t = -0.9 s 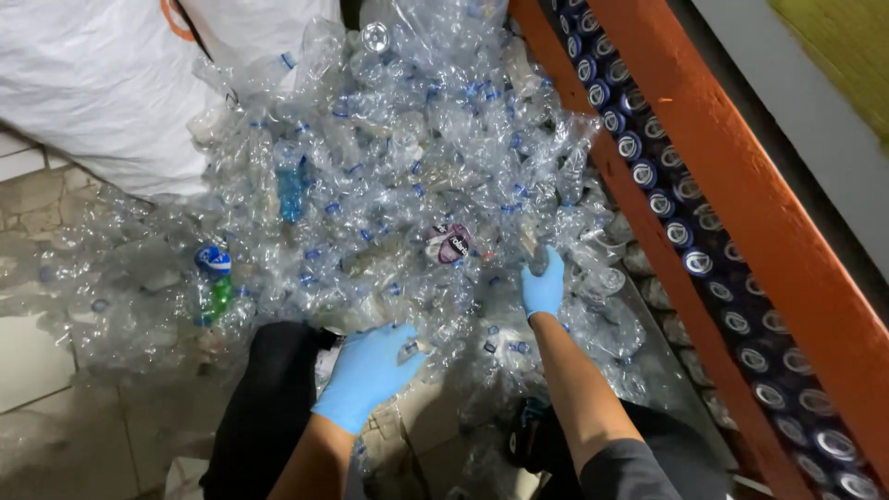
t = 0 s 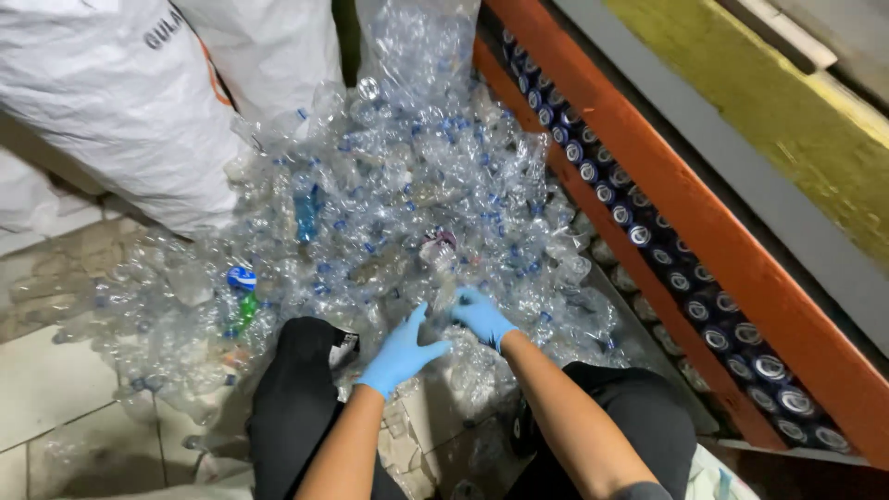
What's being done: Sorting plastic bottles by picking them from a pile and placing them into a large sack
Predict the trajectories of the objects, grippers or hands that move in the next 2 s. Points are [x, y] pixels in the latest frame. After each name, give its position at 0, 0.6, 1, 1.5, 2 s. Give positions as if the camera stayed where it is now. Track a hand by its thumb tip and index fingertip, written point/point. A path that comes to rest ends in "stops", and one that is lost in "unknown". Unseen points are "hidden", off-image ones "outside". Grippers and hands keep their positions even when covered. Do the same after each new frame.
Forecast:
clear crumpled plastic bottle: [440, 306] [428, 396] [446, 453] [440, 425] [445, 429]
left hand: [451, 341]/[427, 307] [444, 393]/[439, 410] [465, 435]/[468, 455] [455, 406]/[453, 410] [465, 420]/[460, 414]
right hand: [443, 314]/[445, 305] [442, 390]/[446, 367] [456, 402]/[447, 397] [448, 381]/[437, 372] [447, 381]/[443, 386]

